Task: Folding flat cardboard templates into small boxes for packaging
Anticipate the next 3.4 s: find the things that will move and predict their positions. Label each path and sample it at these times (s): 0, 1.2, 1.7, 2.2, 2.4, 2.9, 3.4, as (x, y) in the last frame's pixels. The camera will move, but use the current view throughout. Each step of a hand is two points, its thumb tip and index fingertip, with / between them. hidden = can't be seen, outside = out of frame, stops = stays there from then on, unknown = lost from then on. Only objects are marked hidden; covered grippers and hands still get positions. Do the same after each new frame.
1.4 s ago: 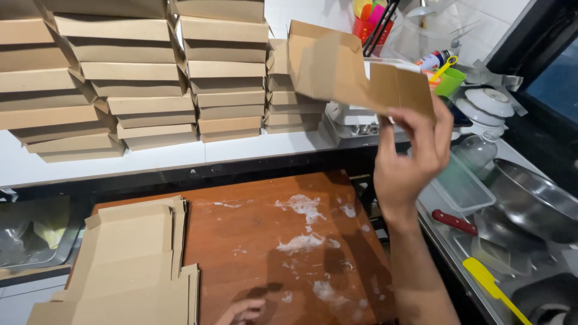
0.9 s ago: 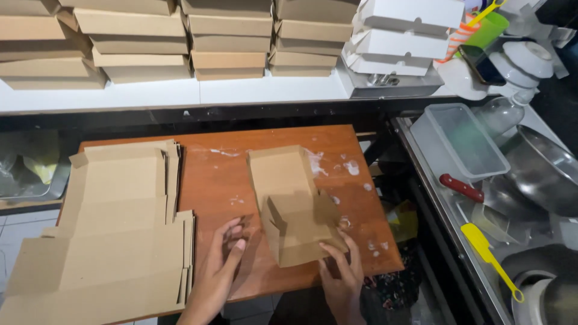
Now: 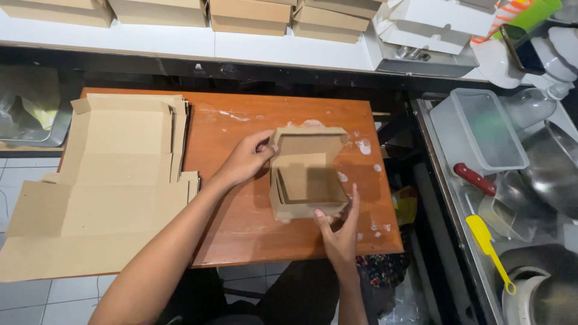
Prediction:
brown cardboard box: (308, 176) (312, 179) (310, 178) (303, 182) (302, 183) (307, 183) (419, 84)
left hand: (277, 146)/(288, 134) (274, 206)/(283, 171) (283, 189)/(288, 161) (288, 195)/(283, 169) (284, 198)/(270, 162) (288, 203)/(277, 171) (282, 227)/(285, 201)
right hand: (320, 210)/(355, 185) (313, 211)/(337, 195) (330, 202)/(336, 182) (314, 215)/(330, 189) (308, 214)/(327, 188) (323, 209)/(333, 180) (446, 134)/(466, 87)

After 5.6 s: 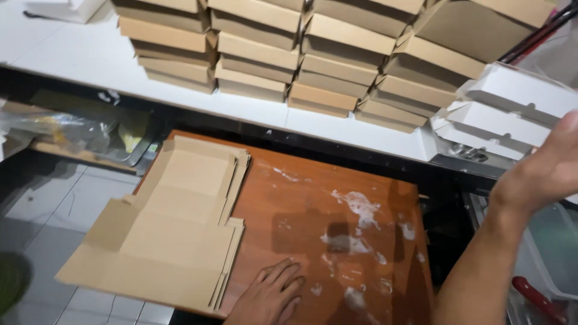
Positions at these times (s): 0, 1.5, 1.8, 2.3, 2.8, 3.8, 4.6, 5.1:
brown cardboard box template: (170, 226) (223, 273) (295, 247) (308, 245) (304, 250) (314, 249) (308, 244) (303, 244)
left hand: (298, 299)/(305, 281) (140, 269)/(133, 261) (239, 250)/(236, 241) (284, 193)/(282, 176) (283, 178)/(286, 171) (287, 175)/(296, 166) (286, 177)/(290, 167) (283, 179)/(292, 163)

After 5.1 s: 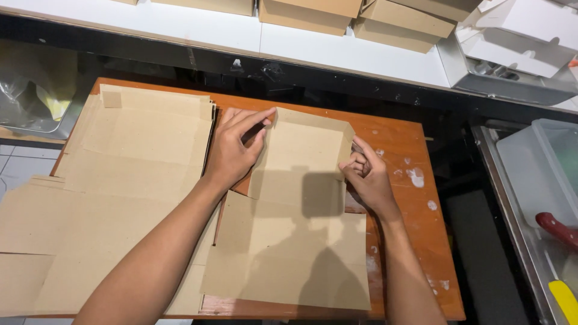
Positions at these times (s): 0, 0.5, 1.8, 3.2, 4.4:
brown cardboard box template: (296, 212) (300, 217) (309, 213) (311, 201) (312, 196)
left hand: (264, 133)/(274, 108) (270, 136)/(281, 119) (274, 143)/(282, 122) (262, 163)/(287, 144) (277, 171)/(297, 161)
right hand: (344, 167)/(355, 135) (347, 164)/(355, 136) (362, 151)/(361, 134) (361, 162)/(360, 154) (361, 160)/(361, 145)

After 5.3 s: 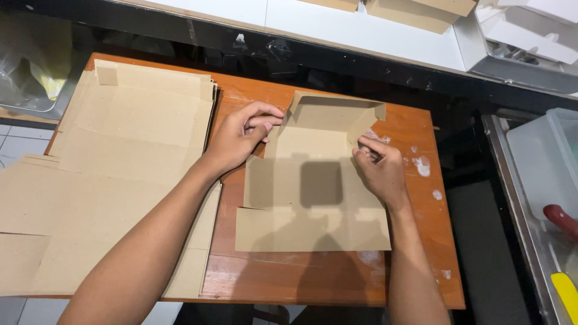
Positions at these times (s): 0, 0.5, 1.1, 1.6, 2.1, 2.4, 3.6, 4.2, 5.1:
brown cardboard box template: (316, 176) (320, 179) (311, 174) (313, 168) (308, 174) (307, 185) (313, 180) (309, 180) (308, 177)
left hand: (267, 125)/(281, 110) (276, 137)/(287, 108) (277, 131)/(288, 109) (268, 141)/(282, 116) (277, 142)/(280, 122) (275, 144)/(287, 116) (269, 136)/(285, 116) (272, 129)/(293, 112) (275, 150)/(296, 119)
right hand: (355, 152)/(359, 139) (363, 148)/(363, 149) (369, 140)/(369, 149) (381, 139)/(382, 143) (371, 139)/(370, 148) (356, 158)/(358, 131) (368, 143)/(377, 128) (383, 138)/(365, 145) (389, 133)/(367, 122)

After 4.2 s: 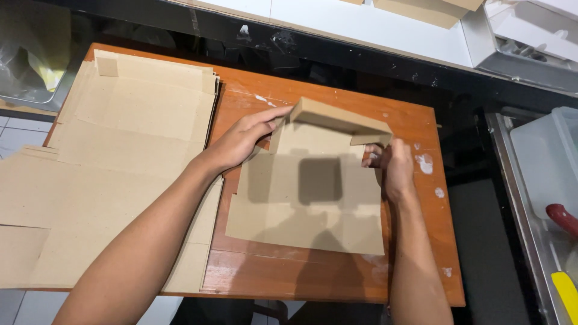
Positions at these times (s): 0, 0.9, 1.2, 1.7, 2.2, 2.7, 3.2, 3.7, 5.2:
brown cardboard box template: (312, 176) (311, 173) (314, 160) (306, 157) (325, 158) (330, 168) (331, 167) (330, 162) (330, 159)
left hand: (275, 124)/(297, 107) (279, 145)/(300, 114) (268, 134)/(288, 100) (233, 98)/(258, 79) (273, 146)/(292, 109) (283, 167)/(299, 129) (294, 175)/(307, 134) (287, 161)/(309, 130) (285, 142)/(304, 118)
right hand: (388, 134)/(369, 142) (394, 130)/(371, 118) (365, 147)/(371, 129) (368, 152)/(365, 136) (396, 129)/(380, 133) (380, 137)/(382, 130) (390, 132)/(378, 117) (388, 140)/(377, 114) (365, 140)/(368, 116)

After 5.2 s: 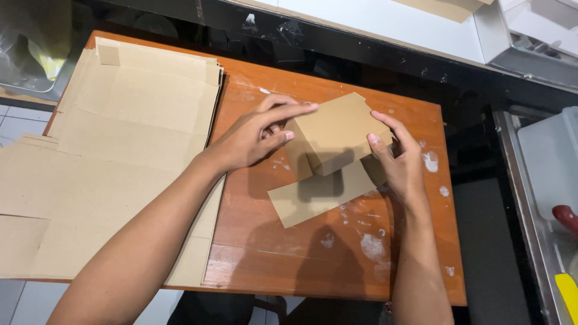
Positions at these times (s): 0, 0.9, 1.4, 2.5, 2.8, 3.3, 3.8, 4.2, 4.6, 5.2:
brown cardboard box template: (336, 153) (340, 138) (348, 141) (335, 107) (337, 109) (329, 108) (331, 110) (335, 126) (332, 129) (335, 135)
left hand: (291, 135)/(311, 111) (287, 126)/(301, 129) (291, 163)/(326, 139) (290, 128)/(304, 115) (291, 130)/(304, 121) (298, 137)/(312, 126) (301, 150)/(309, 133) (302, 146)/(304, 136) (305, 146)/(293, 134) (317, 169)/(328, 130)
right hand: (372, 135)/(376, 111) (315, 193)/(326, 199) (305, 161)/(320, 167) (352, 157)/(353, 153) (353, 148)/(356, 147) (336, 148)/(330, 141) (318, 153)/(321, 146) (356, 140)/(356, 134) (377, 139)/(380, 122) (380, 145)/(380, 119)

